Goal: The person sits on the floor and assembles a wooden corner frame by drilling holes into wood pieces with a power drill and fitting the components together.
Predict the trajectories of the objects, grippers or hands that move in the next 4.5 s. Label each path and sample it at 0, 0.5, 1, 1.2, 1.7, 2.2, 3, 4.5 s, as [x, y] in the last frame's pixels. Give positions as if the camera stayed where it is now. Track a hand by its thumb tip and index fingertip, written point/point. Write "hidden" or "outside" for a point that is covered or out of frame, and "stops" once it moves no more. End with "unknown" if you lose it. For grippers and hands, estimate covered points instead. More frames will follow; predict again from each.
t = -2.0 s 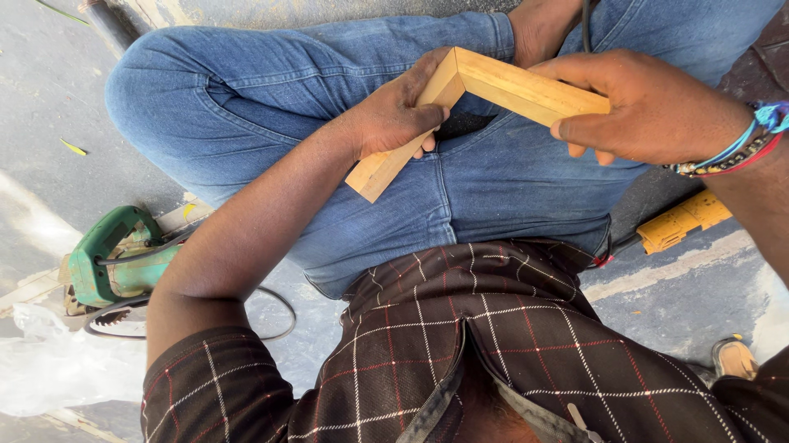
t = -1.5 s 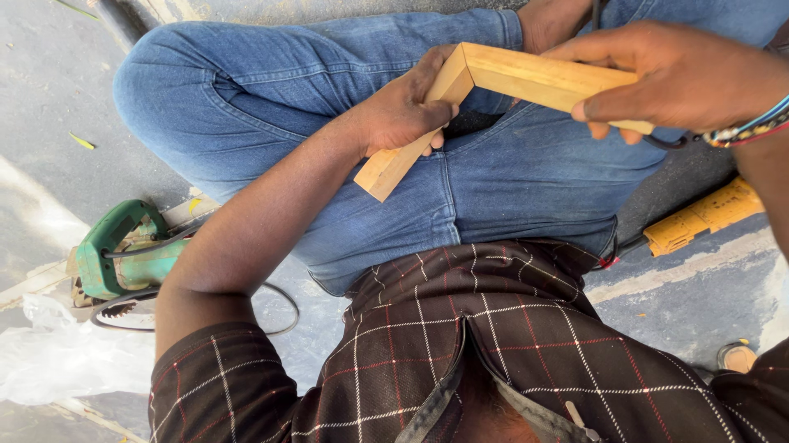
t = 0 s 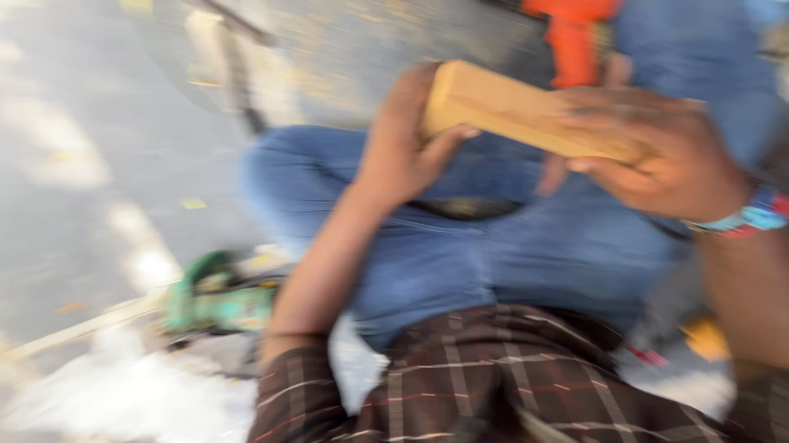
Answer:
mitered wooden piece: [434, 113] [396, 58] [365, 39] [379, 82] [401, 53] [416, 38] outside outside
mitered wooden piece: [536, 116] [462, 77] outside outside outside outside outside outside
orange power drill: [571, 25] [571, 25] outside outside outside [607, 126] [463, 244] [453, 211]
left hand: [468, 129]/[452, 70] [421, 84]/[396, 19] [395, 44]/outside [399, 38]/outside [415, 25]/outside [421, 0]/outside outside outside
right hand: [588, 164]/[572, 116] [466, 130]/[478, 52] [540, 1]/outside outside outside [528, 99]/[586, 16] [479, 180]/[492, 120] [474, 155]/[484, 91]

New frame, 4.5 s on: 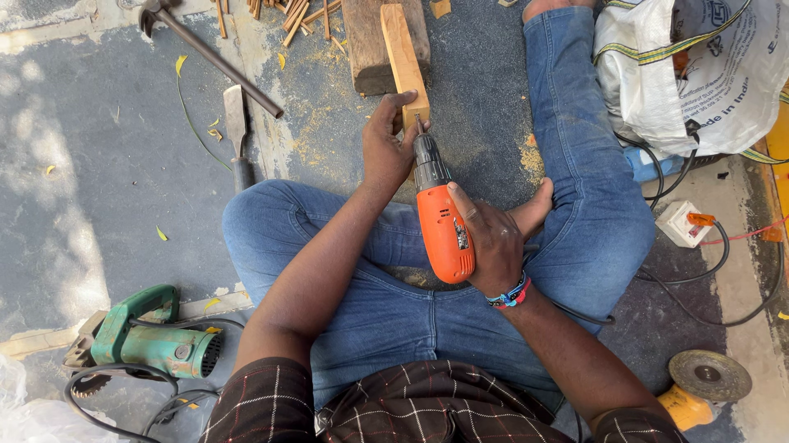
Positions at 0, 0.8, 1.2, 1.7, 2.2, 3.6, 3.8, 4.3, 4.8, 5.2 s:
mitered wooden piece: [415, 123] [526, 89] [500, 98] [500, 115] [439, 165] [400, 145] [398, 145] [405, 152] [410, 153] [421, 149]
mitered wooden piece: [403, 58] [475, 49] [474, 41] [452, 64] [412, 86] [362, 81] [360, 83] [363, 93] [360, 91] [343, 87]
orange power drill: [443, 224] [498, 216] [594, 195] [602, 205] [502, 240] [440, 242] [441, 241] [449, 243] stops
left hand: [427, 121]/[415, 98] [434, 139]/[433, 115] [452, 110]/[478, 76] [488, 117]/[479, 94] [418, 118]/[423, 122] [378, 112]/[385, 113] [376, 113]/[383, 115] [380, 119]/[386, 119] [374, 121]/[383, 118] [365, 120]/[378, 115]
right hand: [446, 229]/[459, 181] [487, 226]/[514, 179] [553, 202]/[601, 177] [555, 205]/[610, 185] [485, 257]/[496, 210] [442, 242]/[451, 203] [445, 240]/[452, 202] [461, 242]/[458, 205] [453, 243]/[461, 205] [448, 247]/[458, 206]

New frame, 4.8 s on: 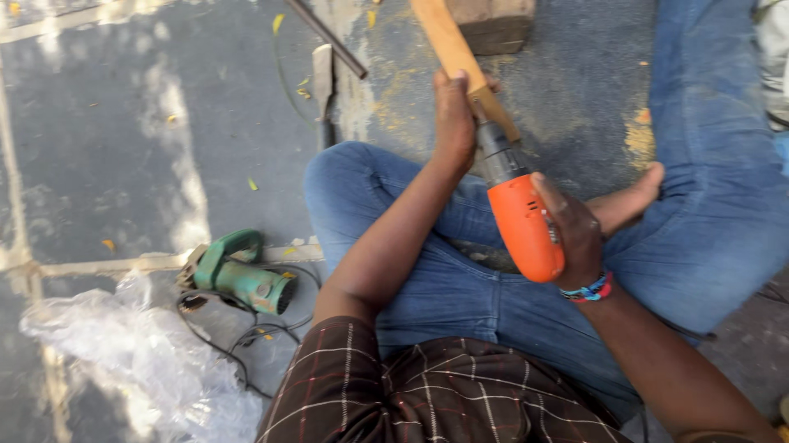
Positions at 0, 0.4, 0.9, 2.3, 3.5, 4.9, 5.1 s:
mitered wooden piece: [496, 113] [509, 110] [496, 113] [509, 142] [551, 241] [551, 226] [572, 221]
mitered wooden piece: [448, 39] [429, 34] [419, 35] [455, 48] [628, 128] [551, 135] [546, 132]
orange power drill: [523, 218] [520, 224] [516, 227] [752, 181] [786, 338] [777, 308] [777, 308]
left hand: [460, 74]/[470, 71] [448, 72]/[465, 67] [448, 72]/[458, 64] [454, 77]/[484, 78] [583, 173]/[599, 203] [559, 148]/[573, 168] [559, 140]/[583, 161]
right hand: [528, 220]/[544, 177] [522, 223]/[541, 178] [519, 227]/[532, 185] [690, 179]/outside [763, 333]/outside outside [587, 228]/[634, 175]

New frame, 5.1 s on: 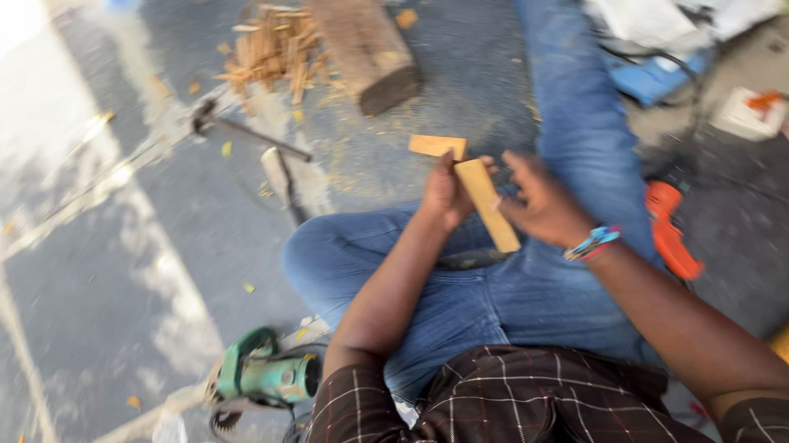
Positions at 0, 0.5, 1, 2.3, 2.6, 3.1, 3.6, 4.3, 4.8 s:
mitered wooden piece: [487, 206] [482, 132] [466, 140] [475, 143] [475, 140] [480, 146] [474, 138] [475, 139] [481, 141]
mitered wooden piece: [438, 146] [418, 145] [395, 143] [415, 176] [415, 176] [418, 179] [418, 179] [421, 179] [417, 164]
left hand: [450, 148]/[476, 156] [424, 142]/[443, 157] [422, 156]/[418, 138] [440, 146]/[438, 113] [440, 146]/[440, 114] [443, 150]/[442, 119] [442, 149]/[444, 119] [446, 149]/[447, 119] [426, 132]/[419, 115]
right hand: [495, 205]/[508, 151] [459, 136]/[462, 96] [454, 140]/[455, 112] [462, 134]/[457, 119] [461, 137]/[455, 121] [462, 138]/[458, 125] [461, 140]/[457, 127] [463, 139]/[459, 127] [483, 124]/[490, 102]

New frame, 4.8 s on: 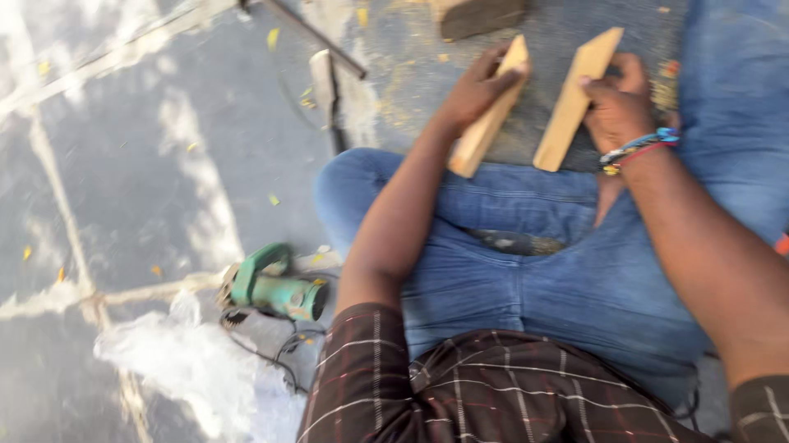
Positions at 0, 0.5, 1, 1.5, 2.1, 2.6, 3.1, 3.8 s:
mitered wooden piece: [577, 100] [565, 115] [541, 111] stops
mitered wooden piece: [489, 108] [493, 73] [472, 105] [458, 114] [467, 102] [467, 102] [456, 110] [472, 104]
left hand: [514, 71]/[510, 48] [500, 93]/[492, 69] [480, 114]/[472, 91] [478, 116]/[473, 92] [474, 113]/[462, 94] [471, 115]/[461, 96] [479, 110]/[468, 92] [498, 103]/[492, 81]
right hand: [586, 78]/[604, 52] [578, 105]/[584, 99] outside outside outside outside outside outside

